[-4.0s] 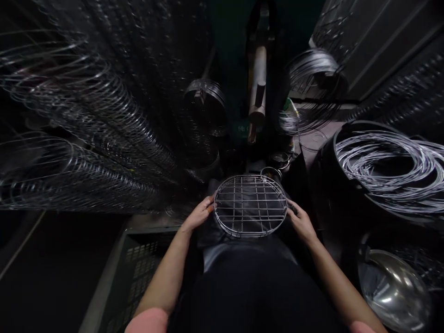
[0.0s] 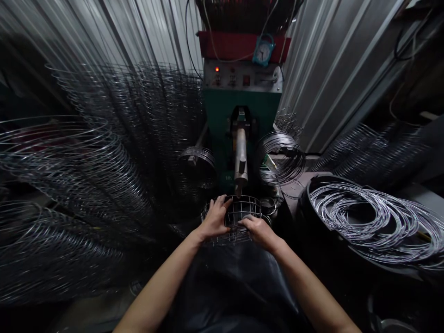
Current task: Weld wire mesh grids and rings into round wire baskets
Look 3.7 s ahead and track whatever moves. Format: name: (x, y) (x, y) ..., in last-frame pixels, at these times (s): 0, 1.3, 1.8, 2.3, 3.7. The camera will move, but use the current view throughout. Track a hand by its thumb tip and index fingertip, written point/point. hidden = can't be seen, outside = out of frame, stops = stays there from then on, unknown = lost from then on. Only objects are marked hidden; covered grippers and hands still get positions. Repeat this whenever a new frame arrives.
round wire mesh basket: (234, 220) (229, 202) (228, 202) (225, 210) (239, 216)
small dark metal hand tool: (242, 223) (261, 230) (282, 242) (271, 255) (242, 218)
left hand: (233, 229)/(232, 200) (232, 208)/(228, 183) (228, 211)/(220, 182) (216, 225)/(205, 200) (233, 223)/(230, 197)
right hand: (249, 229)/(236, 224) (258, 226)/(256, 223) (277, 243)/(276, 242) (266, 258)/(264, 254) (245, 222)/(237, 219)

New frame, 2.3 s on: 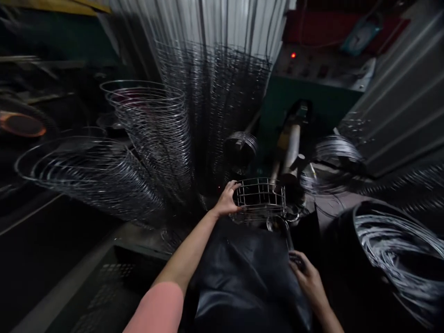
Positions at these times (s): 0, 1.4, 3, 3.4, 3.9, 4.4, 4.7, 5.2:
round wire mesh basket: (258, 201) (272, 211) (268, 201) (270, 221) (272, 219) (273, 213) (273, 205) (270, 198)
small dark metal hand tool: (296, 261) (274, 214) (304, 260) (276, 225) (276, 223) (274, 214) (277, 206) (295, 240)
left hand: (247, 210)/(242, 185) (264, 215)/(267, 190) (253, 212)/(243, 185) (258, 232)/(264, 203) (259, 226)/(263, 197) (261, 218)/(265, 191) (260, 209)/(264, 185) (264, 200)/(262, 178)
right hand: (290, 261)/(287, 256) (276, 219)/(268, 213) (295, 262)/(298, 255) (271, 227)/(270, 228) (279, 231)/(269, 221) (273, 216)/(269, 213) (273, 209)/(270, 206) (295, 234)/(294, 231)

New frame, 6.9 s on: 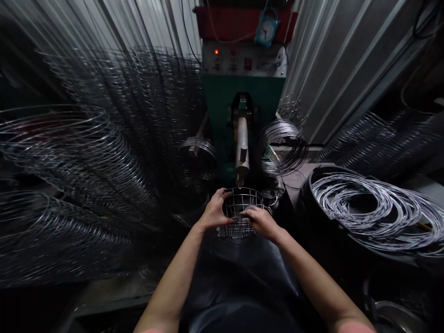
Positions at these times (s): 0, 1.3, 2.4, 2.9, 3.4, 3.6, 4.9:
round wire mesh basket: (241, 212) (236, 194) (232, 205) (239, 212) (237, 211) (235, 210) (233, 192)
small dark metal hand tool: (245, 215) (269, 228) (261, 236) (246, 221) (243, 218) (242, 214) (274, 231)
left hand: (233, 220)/(231, 193) (232, 196)/(224, 176) (224, 217)/(214, 191) (236, 223)/(235, 196) (234, 220)/(234, 194) (233, 216)/(233, 191) (235, 192)/(230, 174)
right hand: (247, 220)/(238, 215) (267, 226)/(265, 223) (260, 241)/(255, 240) (242, 224)/(238, 216) (245, 222)/(238, 218) (243, 217)/(237, 214) (274, 231)/(271, 227)

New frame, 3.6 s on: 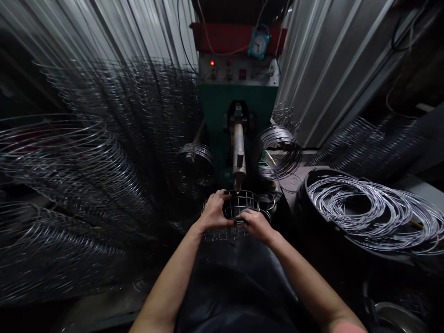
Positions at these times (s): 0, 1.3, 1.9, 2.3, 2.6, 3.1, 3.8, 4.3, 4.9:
round wire mesh basket: (233, 215) (231, 197) (229, 195) (233, 221) (236, 222) (238, 217) (238, 210) (236, 203) (236, 195)
small dark metal hand tool: (240, 218) (273, 236) (277, 249) (243, 229) (242, 225) (242, 222) (242, 210) (241, 202) (273, 225)
left hand: (231, 221)/(231, 195) (232, 197)/(227, 178) (217, 209)/(205, 187) (225, 232)/(223, 204) (233, 232)/(232, 204) (234, 225)/(233, 203) (230, 221)/(232, 194) (232, 207)/(229, 186) (228, 203)/(221, 178)
right hand: (241, 222)/(235, 219) (272, 235)/(270, 232) (273, 250)/(271, 247) (242, 235)/(236, 237) (243, 231)/(235, 226) (247, 226)/(238, 222) (246, 215)/(237, 212) (241, 204)/(236, 203) (271, 221)/(270, 220)

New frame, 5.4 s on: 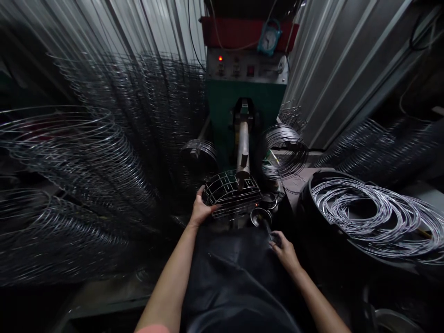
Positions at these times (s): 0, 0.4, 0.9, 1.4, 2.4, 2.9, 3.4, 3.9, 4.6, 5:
round wire mesh basket: (232, 194) (237, 218) (240, 216) (240, 214) (241, 201) (237, 194) (229, 195) (235, 215) (238, 213) (238, 212)
small dark metal hand tool: (275, 239) (244, 217) (245, 218) (242, 218) (250, 204) (270, 232) (266, 239) (239, 214) stops
left hand: (219, 204)/(203, 185) (230, 227)/(226, 199) (232, 223)/(228, 197) (231, 222)/(228, 196) (234, 203)/(227, 183) (234, 194)/(224, 176) (223, 205)/(208, 185) (229, 222)/(230, 196) (231, 219)/(233, 193) (232, 217)/(232, 192)
right hand: (269, 241)/(267, 237) (242, 222)/(238, 222) (241, 220)/(238, 216) (245, 223)/(238, 219) (245, 206)/(246, 199) (269, 226)/(266, 226) (263, 243)/(258, 238) (237, 215)/(234, 214) (243, 220)/(238, 215) (243, 217)/(237, 215)

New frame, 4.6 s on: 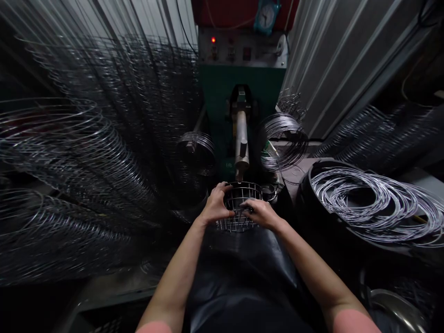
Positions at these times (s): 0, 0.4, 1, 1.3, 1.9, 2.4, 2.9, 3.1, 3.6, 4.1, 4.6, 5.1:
round wire mesh basket: (239, 206) (238, 205) (237, 198) (238, 197) (238, 192) (239, 198) (241, 204) (241, 205) (240, 204) (242, 204) (241, 201) (210, 226)
small dark metal hand tool: (246, 208) (243, 206) (243, 196) (245, 197) (253, 209) (261, 230) (273, 253) (273, 251) hidden hidden hidden hidden
left hand: (232, 212)/(232, 187) (232, 210)/(231, 185) (233, 199)/(231, 179) (235, 199)/(230, 177) (233, 192)/(229, 173) unknown
right hand: (244, 213)/(239, 208) (243, 210)/(237, 208) (241, 198)/(238, 196) (242, 196)/(239, 195) (248, 210)/(244, 205) (258, 230)/(254, 231) (268, 253)/(264, 253) (268, 251)/(264, 251) (247, 176)/(245, 179) (244, 175)/(246, 179) (249, 171)/(252, 176) (240, 187)/(243, 191)

